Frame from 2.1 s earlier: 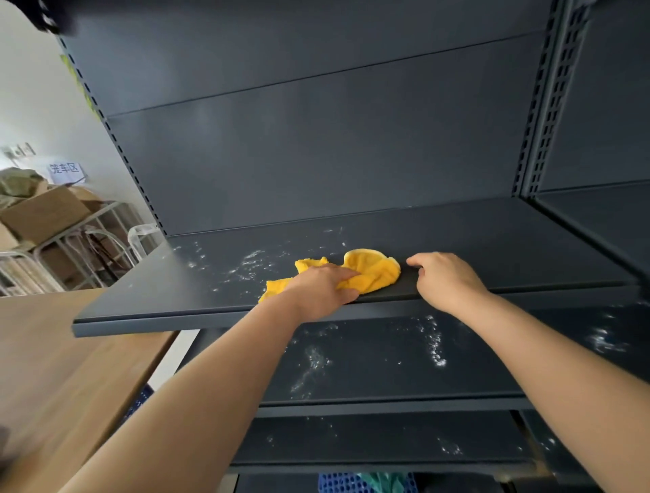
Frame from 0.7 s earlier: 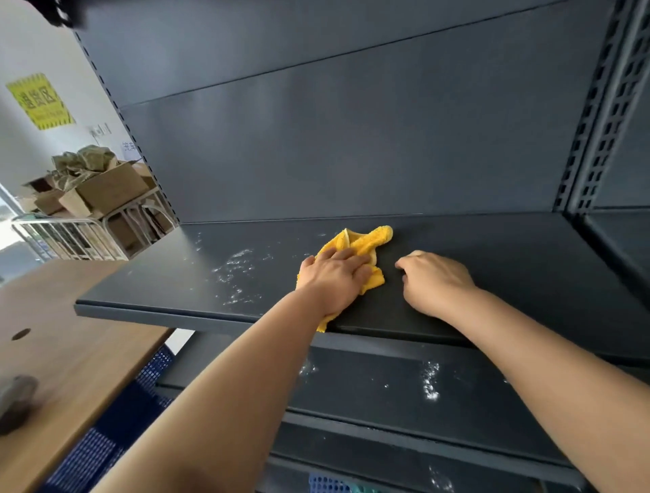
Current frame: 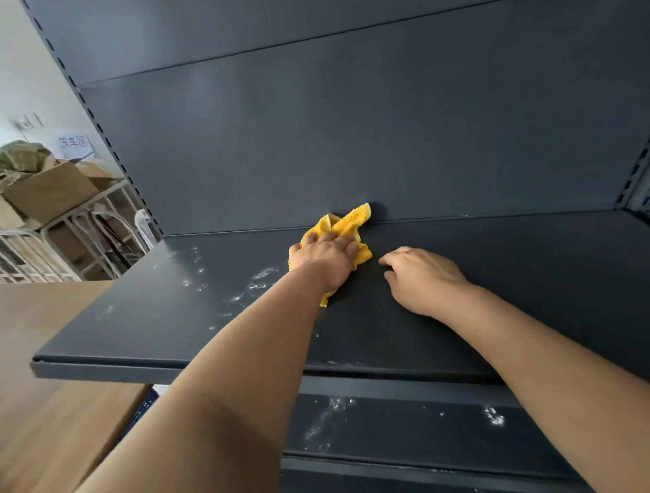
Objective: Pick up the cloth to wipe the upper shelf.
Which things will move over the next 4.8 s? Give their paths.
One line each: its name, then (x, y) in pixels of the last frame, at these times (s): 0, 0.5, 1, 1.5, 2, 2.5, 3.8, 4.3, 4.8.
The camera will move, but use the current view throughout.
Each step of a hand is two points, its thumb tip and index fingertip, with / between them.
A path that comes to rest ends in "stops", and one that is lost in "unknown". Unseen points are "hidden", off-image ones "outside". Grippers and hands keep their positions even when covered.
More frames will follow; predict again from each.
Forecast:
yellow cloth: (333, 244) (258, 251) (271, 285) (375, 305) (299, 323) (202, 302) (131, 278) (139, 314) (277, 336)
left hand: (354, 242)/(351, 239) (275, 248)/(278, 243) (300, 278)/(294, 272) (420, 301)/(396, 288) (333, 313)/(321, 300) (224, 296)/(226, 285) (144, 270)/(149, 270) (162, 302)/(166, 301) (288, 313)/(285, 286)
right hand: (387, 264)/(382, 262) (355, 266)/(355, 268) (402, 292)/(396, 296) (501, 336)/(476, 321) (414, 339)/(403, 339) (266, 319)/(267, 317) (202, 288)/(208, 278) (241, 319)/(230, 320) (347, 336)/(328, 323)

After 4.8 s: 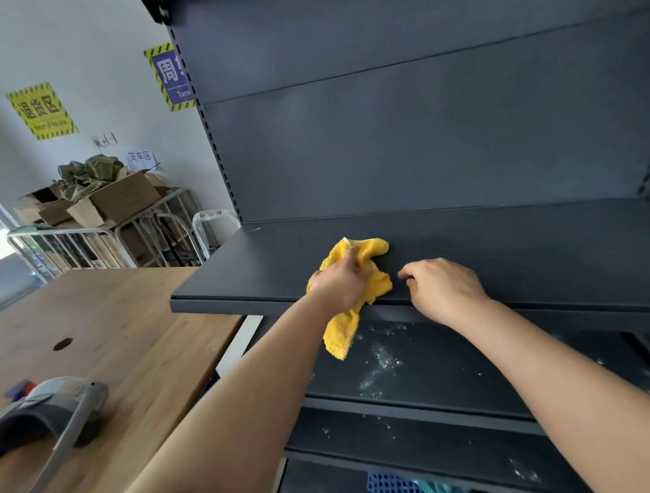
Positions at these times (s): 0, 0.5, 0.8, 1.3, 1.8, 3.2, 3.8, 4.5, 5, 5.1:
yellow cloth: (353, 283) (354, 284) (333, 265) (318, 278) (269, 274) (348, 229) (474, 228) (514, 248) (368, 264) (345, 264)
left hand: (365, 263)/(358, 248) (332, 245)/(325, 252) (266, 208)/(263, 211) (346, 282)/(336, 263) (299, 263)/(283, 249) (372, 227)/(360, 215) (506, 226)/(491, 210) (549, 246)/(535, 229) (384, 253)/(381, 238) (360, 254)/(358, 241)
right hand: (412, 276)/(395, 271) (374, 284)/(375, 275) (396, 273)/(374, 275) (401, 269)/(370, 269) (343, 267)/(328, 260) (426, 243)/(420, 238) (599, 252)/(582, 242) (602, 262)/(575, 236) (418, 260)/(417, 257) (389, 261)/(389, 260)

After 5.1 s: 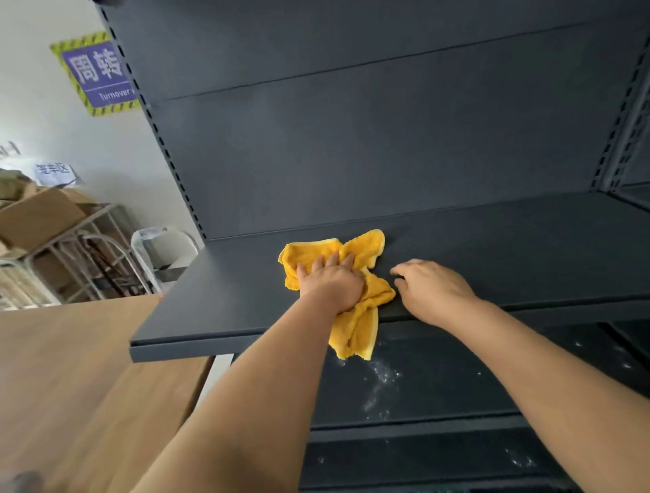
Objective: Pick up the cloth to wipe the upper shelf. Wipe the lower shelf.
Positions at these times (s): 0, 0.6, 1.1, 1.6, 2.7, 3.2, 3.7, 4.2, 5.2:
yellow cloth: (341, 278) (279, 292) (399, 292) (505, 277) (631, 297) (476, 461) outside outside (318, 407)
left hand: (360, 265)/(351, 251) (299, 279)/(288, 265) (437, 280)/(410, 262) (549, 261)/(516, 242) outside (474, 411)/(475, 411) outside/(370, 457) outside/(311, 468) (297, 416)/(299, 417)
right hand: (398, 272)/(393, 270) (382, 290)/(371, 287) (504, 283)/(499, 284) (643, 263)/(626, 261) outside (538, 452)/(513, 418) outside (377, 459)/(366, 452) (333, 396)/(327, 392)

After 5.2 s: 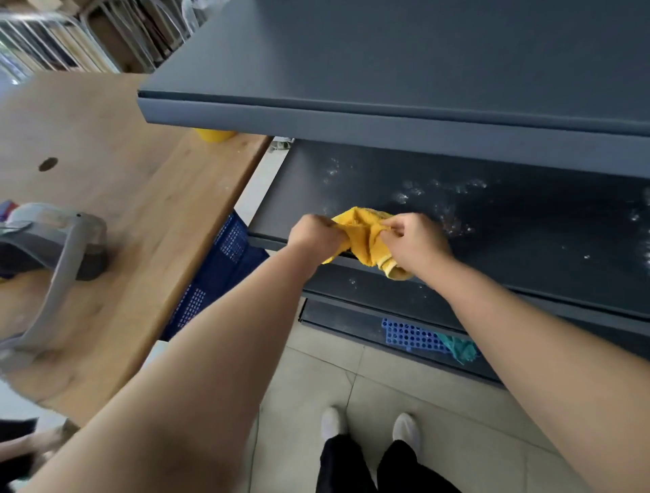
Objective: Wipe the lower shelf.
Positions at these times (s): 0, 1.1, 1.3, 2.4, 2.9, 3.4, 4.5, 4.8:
yellow cloth: (364, 236) (332, 203) (300, 196) (370, 159) (318, 186) (390, 211) (313, 207) (338, 198)
left hand: (337, 237)/(340, 240) (347, 216)/(348, 196) (316, 207)/(311, 188) (380, 175)/(385, 158) (337, 201)/(332, 181) (419, 232)/(405, 205) (333, 220)/(322, 199) (362, 213)/(350, 189)
right hand: (385, 229)/(378, 224) (382, 230)/(374, 214) (367, 226)/(363, 210) (362, 218)/(360, 202) (433, 230)/(421, 213) (500, 258)/(496, 235) (388, 245)/(378, 231) (435, 245)/(430, 224)

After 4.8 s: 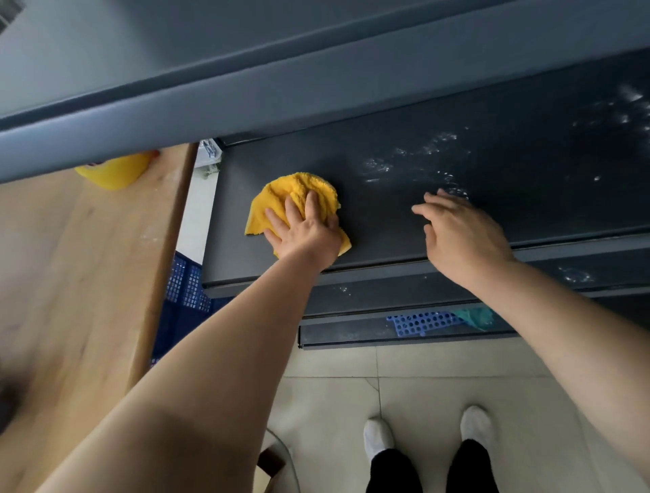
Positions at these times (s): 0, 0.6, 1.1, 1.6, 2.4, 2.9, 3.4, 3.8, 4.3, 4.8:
yellow cloth: (297, 205) (409, 153) (479, 172) (432, 206) (460, 196) (443, 155) (523, 139) (497, 191) (481, 147) (543, 111)
left hand: (330, 214)/(307, 190) (450, 164)/(423, 141) (513, 197)/(499, 165) (447, 234)/(451, 200) (406, 209)/(410, 184) (400, 194)/(401, 150) (419, 193)/(418, 154) (414, 207)/(420, 163) (416, 186)/(425, 142) (488, 152)/(486, 132)
right hand: (431, 222)/(414, 200) (558, 210)/(535, 182) (565, 211)/(535, 182) (517, 240)/(501, 201) (475, 194)/(485, 164) (438, 175)/(429, 145) (518, 166)/(506, 132) (482, 215)/(480, 199) (473, 160)/(464, 140) (532, 123)/(534, 90)

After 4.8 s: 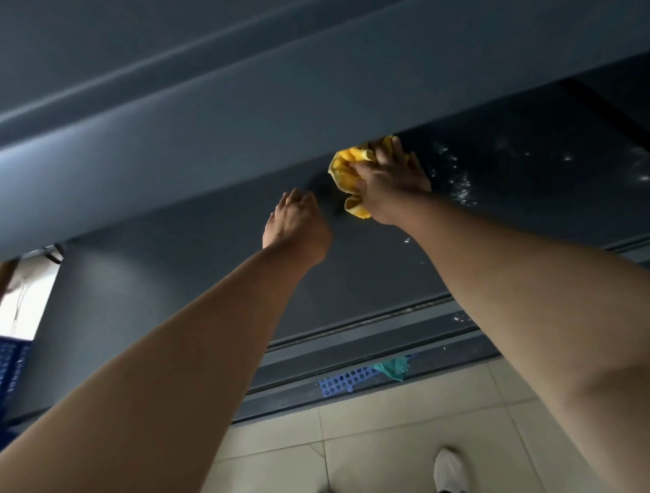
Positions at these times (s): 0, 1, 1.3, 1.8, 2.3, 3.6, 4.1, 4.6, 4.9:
yellow cloth: (362, 173) (484, 186) (399, 219) (360, 257) (409, 189) (436, 272) (437, 241) (416, 252) (486, 210)
left hand: (307, 223)/(309, 201) (316, 249)/(321, 219) (288, 267)/(292, 232) (281, 279)/(287, 248) (254, 253)/(261, 229) (398, 251)/(383, 266) (341, 205)/(339, 202) (506, 243)/(420, 211) (580, 228)/(508, 169)
right hand: (351, 186)/(351, 153) (474, 200)/(468, 178) (386, 236)/(383, 207) (355, 279)/(349, 254) (394, 204)/(401, 182) (432, 306)/(429, 238) (506, 250)/(504, 181) (624, 244)/(580, 209) outside

